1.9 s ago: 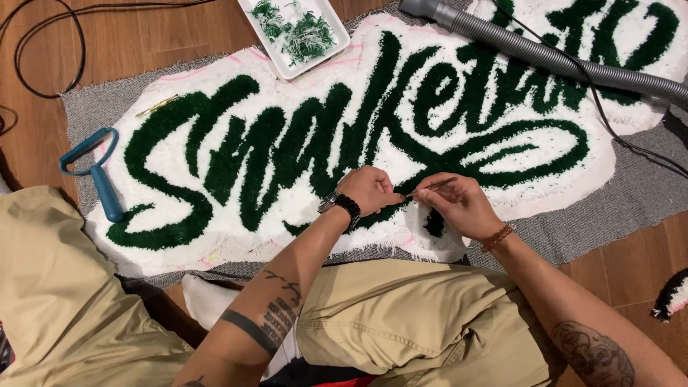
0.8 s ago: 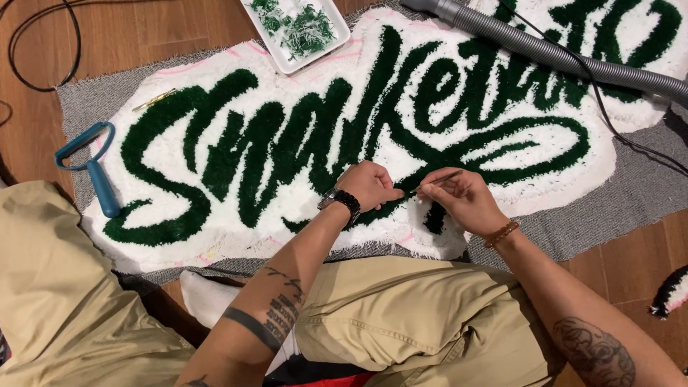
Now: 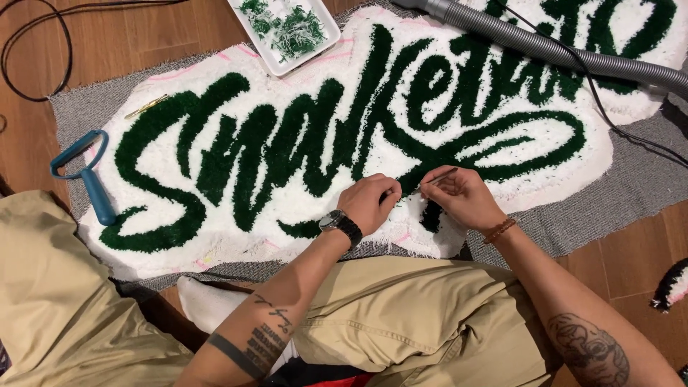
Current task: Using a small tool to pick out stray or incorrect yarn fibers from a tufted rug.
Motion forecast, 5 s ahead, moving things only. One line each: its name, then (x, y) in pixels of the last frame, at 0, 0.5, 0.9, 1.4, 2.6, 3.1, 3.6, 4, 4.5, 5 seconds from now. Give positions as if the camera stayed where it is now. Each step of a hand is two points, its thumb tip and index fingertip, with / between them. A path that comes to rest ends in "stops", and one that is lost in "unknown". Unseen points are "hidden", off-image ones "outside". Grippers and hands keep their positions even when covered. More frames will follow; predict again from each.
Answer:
small metal tweezers: (439, 177) (434, 182) (431, 186) (420, 190) (437, 178) (442, 176) (440, 183) (440, 186) (431, 195) (427, 195)
left hand: (394, 195)/(398, 197) (399, 205)/(403, 196) (393, 197)/(395, 199) (391, 199)/(395, 203) (399, 209)/(401, 203) (371, 160)/(374, 162) (262, 26)/(272, 43) (321, 65)/(319, 68) (403, 196)/(397, 187) (403, 196)/(397, 187)
right hand: (427, 190)/(424, 183) (425, 192)/(420, 187) (425, 197)/(418, 192) (415, 203)/(408, 196) (426, 189)/(420, 188) (427, 190)/(423, 188) (428, 196)/(421, 195) (430, 198)/(424, 190) (425, 205)/(417, 199) (425, 204)/(416, 200)

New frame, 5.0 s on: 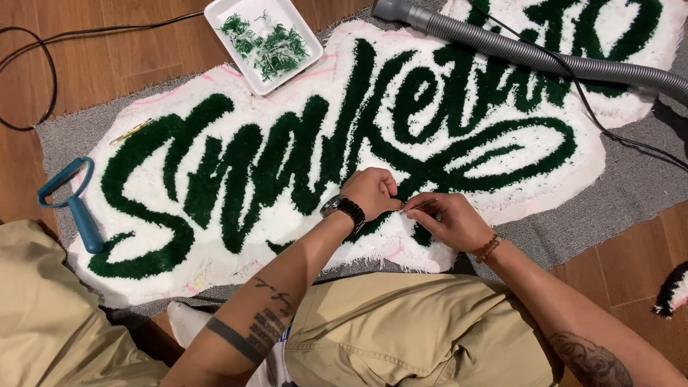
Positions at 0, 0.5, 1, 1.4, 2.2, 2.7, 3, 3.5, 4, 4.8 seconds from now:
small metal tweezers: (419, 205) (422, 202) (431, 194) (434, 190) (424, 199) (425, 195) (425, 197) (428, 192) (440, 185) (424, 198)
left hand: (396, 207)/(390, 198) (395, 206)/(389, 198) (391, 207)/(391, 197) (396, 197)/(398, 200) (400, 202)/(392, 194) (399, 202)/(393, 194) (399, 202)/(393, 194) (399, 201)/(393, 194) (396, 187)/(395, 190) (396, 203)/(396, 193)
right hand: (417, 215)/(408, 211) (418, 212)/(410, 207) (422, 206)/(415, 200) (425, 203)/(419, 198) (420, 208)/(413, 201) (421, 202)/(413, 197) (420, 207)/(412, 201) (422, 200)/(416, 196) (428, 193)/(423, 187) (418, 208)/(412, 202)

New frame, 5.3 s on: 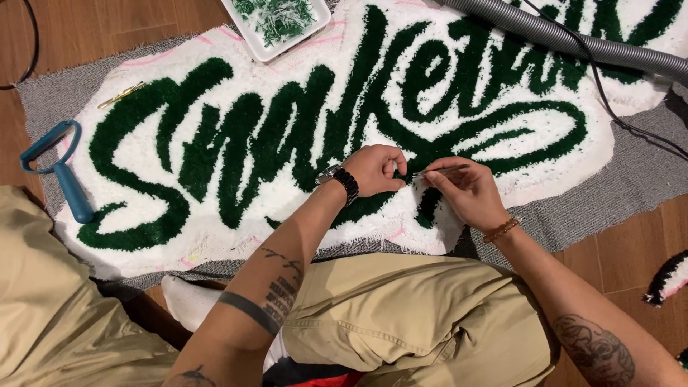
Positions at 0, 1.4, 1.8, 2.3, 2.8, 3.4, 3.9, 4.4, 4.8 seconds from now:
left hand: (397, 186)/(398, 176) (398, 186)/(399, 177) (396, 188)/(398, 177) (397, 190)/(401, 183) (399, 177)/(400, 185) (399, 166)/(402, 169) (382, 156)/(389, 148) (402, 187)/(405, 170) (403, 195)/(404, 173)

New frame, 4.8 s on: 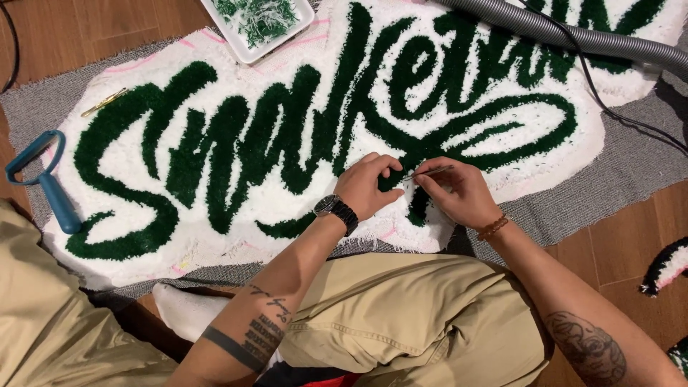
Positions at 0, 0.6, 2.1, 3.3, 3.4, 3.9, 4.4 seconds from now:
left hand: (397, 194)/(397, 172) (397, 195)/(397, 172) (400, 196)/(397, 174) (387, 163)/(390, 150) (388, 167)/(392, 156) (398, 180)/(395, 166) (399, 185)/(397, 166)

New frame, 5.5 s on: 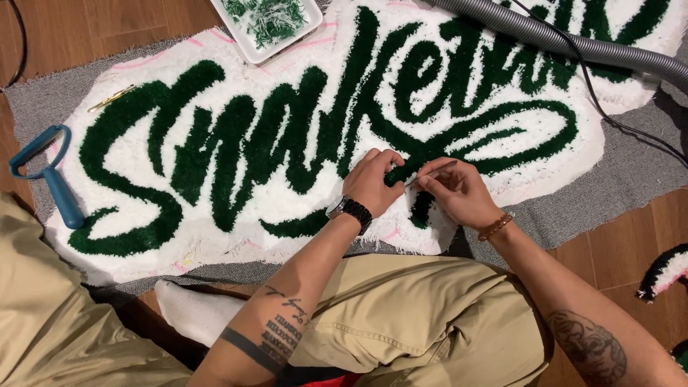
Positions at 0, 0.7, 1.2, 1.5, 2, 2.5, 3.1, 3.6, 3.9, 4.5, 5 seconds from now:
small metal tweezers: (433, 172) (432, 184) (438, 178) (451, 168) (444, 168) (451, 165) (443, 168) (443, 167) (445, 165) (442, 166) (446, 161)
left hand: (400, 186)/(399, 168) (398, 186)/(398, 169) (400, 187)/(400, 171) (414, 193)/(413, 182) (384, 156)/(379, 147) (390, 170)/(384, 159) stops
right hand: (425, 181)/(418, 178) (428, 190)/(419, 184) (430, 183)/(425, 179) (441, 174)/(439, 169) (433, 172)/(429, 168) (436, 170)/(434, 165) (435, 171)/(429, 168) (433, 172)/(429, 167) (434, 169)/(429, 164) (430, 172)/(427, 165) (429, 165)/(427, 161)

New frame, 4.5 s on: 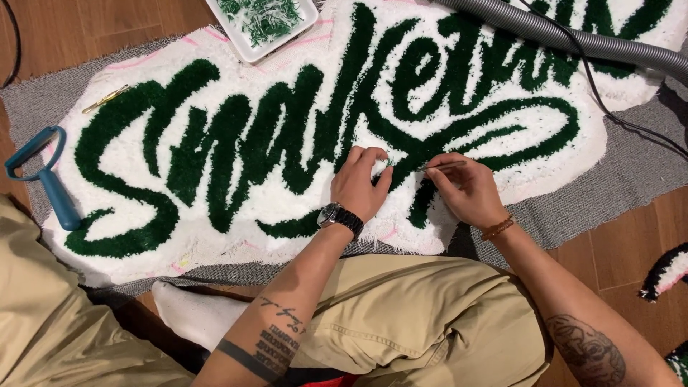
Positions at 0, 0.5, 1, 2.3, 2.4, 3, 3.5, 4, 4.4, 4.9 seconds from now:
small metal tweezers: (444, 166) (448, 161) (452, 158) (451, 158) (453, 157) (453, 157) (461, 160) (463, 156) (459, 160) (466, 160)
small tuft of green and white yarn fibers: (385, 162) (385, 163) (385, 164) (383, 164) (382, 164) hidden hidden hidden hidden outside
left hand: (389, 170)/(385, 161) (388, 171)/(384, 161) (389, 171)/(385, 162) (387, 171)/(384, 162) (388, 171)/(384, 161) (391, 175)/(384, 161) (410, 170)/(410, 171) (394, 182)/(399, 149) (382, 156)/(388, 157) (256, 19)/outside
right hand: (431, 172)/(429, 165) (431, 165)/(429, 161) (435, 161)/(431, 158) (432, 161)/(428, 158) (433, 161)/(431, 158) (437, 161)/(433, 159) (450, 164)/(447, 161) (449, 161)/(449, 157) (447, 163)/(446, 160) (454, 166)/(452, 160)

